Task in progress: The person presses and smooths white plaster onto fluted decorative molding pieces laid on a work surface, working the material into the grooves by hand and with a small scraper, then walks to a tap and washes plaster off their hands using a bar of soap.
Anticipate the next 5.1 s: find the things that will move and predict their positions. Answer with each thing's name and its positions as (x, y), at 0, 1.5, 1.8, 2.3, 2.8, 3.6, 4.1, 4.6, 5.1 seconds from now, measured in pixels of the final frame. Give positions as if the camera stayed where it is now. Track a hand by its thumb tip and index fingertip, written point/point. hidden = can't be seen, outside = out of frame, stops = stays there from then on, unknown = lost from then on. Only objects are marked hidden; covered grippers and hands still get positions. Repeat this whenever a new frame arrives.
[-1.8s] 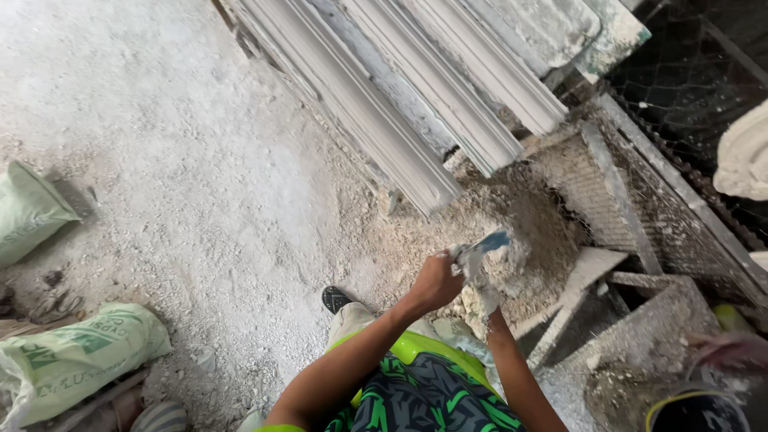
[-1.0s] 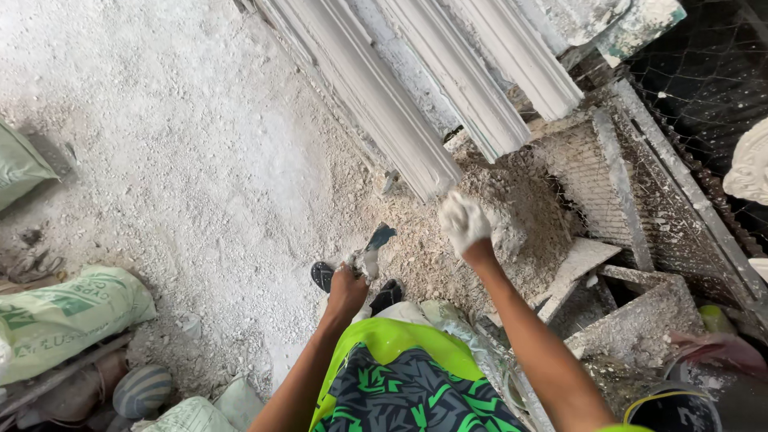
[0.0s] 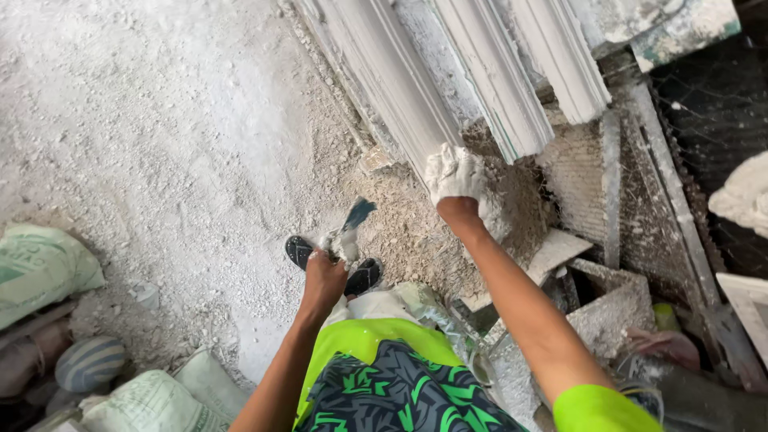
blue-bladed scraper: (349, 229) outside outside outside outside outside outside outside outside
left hand: (348, 257)/(342, 259) (164, 49)/(169, 53) outside outside outside outside outside outside outside
right hand: (446, 173)/(458, 170) outside outside outside outside outside outside outside outside

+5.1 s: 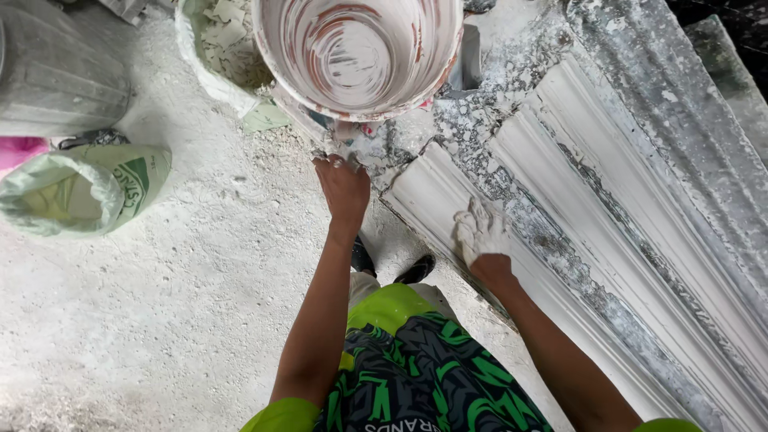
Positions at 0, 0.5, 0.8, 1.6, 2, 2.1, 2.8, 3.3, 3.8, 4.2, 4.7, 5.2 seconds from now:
blue-bladed scraper: (326, 131) (321, 115) stops
red-bladed scraper: (398, 118) (398, 118) (398, 118) (372, 141) (346, 178) (333, 185) (219, 263) (226, 235) (222, 232) (237, 244) (245, 228) (384, 180)
left hand: (360, 166)/(349, 153) (368, 137)/(357, 122) (377, 135)/(345, 97) (347, 168)/(345, 155) (339, 217)/(333, 202) (331, 221)/(323, 209) (258, 275)/(254, 271) (270, 258)/(265, 256) (264, 251)/(267, 252) (273, 263)/(277, 268) (281, 262)/(271, 252) (367, 225)/(364, 212)
right hand: (461, 237)/(467, 217) (478, 204)/(473, 188) (470, 233)/(462, 224) (469, 213)/(486, 189) (432, 169)/(435, 154) (418, 178)/(417, 166) outside outside (289, 203)/(291, 208) (183, 72)/(183, 45) outside (444, 183)/(439, 167)

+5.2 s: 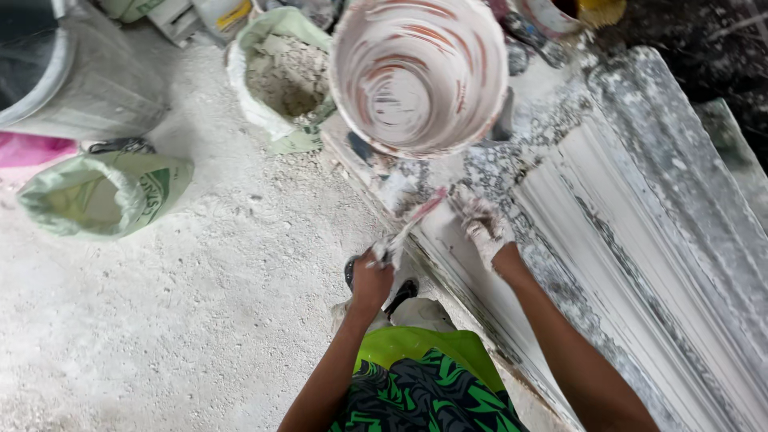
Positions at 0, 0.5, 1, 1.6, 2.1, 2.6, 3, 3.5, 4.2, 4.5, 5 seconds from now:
red-bladed scraper: (414, 218) (416, 200) (437, 205) (446, 235) (493, 289) (562, 371) outside outside outside outside outside
left hand: (389, 259)/(387, 246) (398, 249)/(394, 243) (415, 247)/(407, 241) (433, 272)/(427, 264) (476, 328)/(474, 326) (548, 412)/(549, 402) outside outside outside outside outside
right hand: (467, 226)/(463, 210) (457, 202)/(463, 180) (469, 199)/(473, 174) (456, 241)/(468, 199) (495, 305)/(524, 253) (570, 395)/(599, 345) outside/(649, 406) outside outside outside outside

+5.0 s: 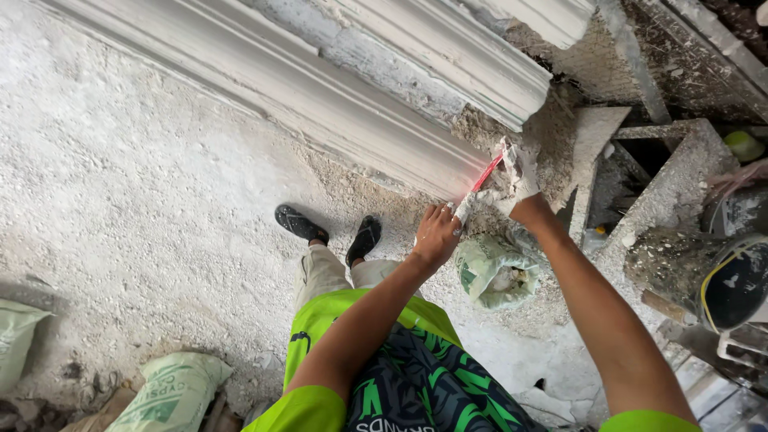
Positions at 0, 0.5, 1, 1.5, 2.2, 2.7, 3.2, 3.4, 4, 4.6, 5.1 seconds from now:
red-bladed scraper: (479, 184) (511, 208) (488, 178) (328, 159) outside outside outside outside outside outside outside
left hand: (459, 224)/(458, 219) (494, 236)/(494, 226) (456, 213)/(461, 198) (327, 206)/(323, 186) (1, 193)/outside outside outside outside outside outside outside
right hand: (476, 190)/(500, 133) (517, 209)/(513, 193) (569, 190)/(537, 191) (504, 165)/(509, 147) (53, 120)/(55, 108) outside outside outside outside outside outside

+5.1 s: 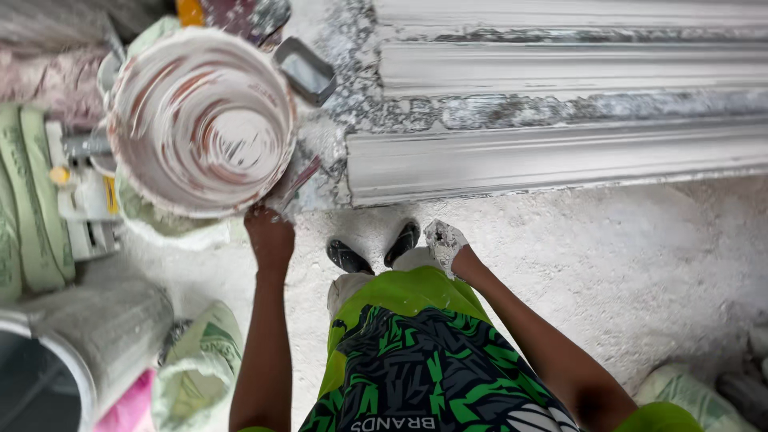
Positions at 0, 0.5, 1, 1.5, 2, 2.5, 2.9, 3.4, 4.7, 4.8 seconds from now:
blue-bladed scraper: hidden hidden hidden hidden hidden (767, 298) outside hidden outside outside
red-bladed scraper: (296, 184) (294, 182) (306, 216) (501, 249) (642, 279) outside outside outside outside outside
left hand: (290, 213)/(279, 205) (283, 216)/(268, 195) (305, 229)/(294, 221) (484, 267)/(489, 259) (626, 302)/(627, 295) (758, 293)/(745, 293) outside outside outside outside
right hand: (427, 241)/(428, 240) (435, 259)/(438, 253) (437, 256)/(437, 239) (547, 295)/(550, 285) (623, 362)/(617, 353) (736, 368)/(726, 363) outside outside outside outside

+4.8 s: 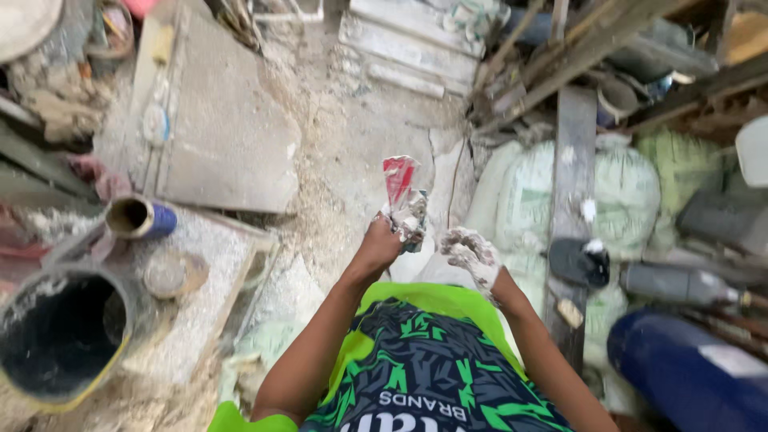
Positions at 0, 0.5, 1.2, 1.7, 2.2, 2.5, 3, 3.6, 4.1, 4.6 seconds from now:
blue-bladed scraper: (414, 228) (393, 77) outside outside outside hidden hidden hidden hidden (323, 95)
red-bladed scraper: (398, 190) (366, 42) outside outside outside (357, 41) (331, 98) (326, 103) (323, 113) (323, 111)
left hand: (416, 225)/(419, 220) (388, 81)/(386, 74) outside outside outside (361, 33)/(356, 40) (326, 96)/(326, 101) (323, 102)/(320, 104) (316, 109)/(319, 113) (275, 56)/(274, 56)
right hand: (457, 250)/(450, 238) (498, 29)/(484, 40) outside outside outside (305, 25)/(305, 37) (308, 67)/(303, 79) (273, 79)/(274, 88) (266, 69)/(274, 82) (254, 59)/(260, 77)

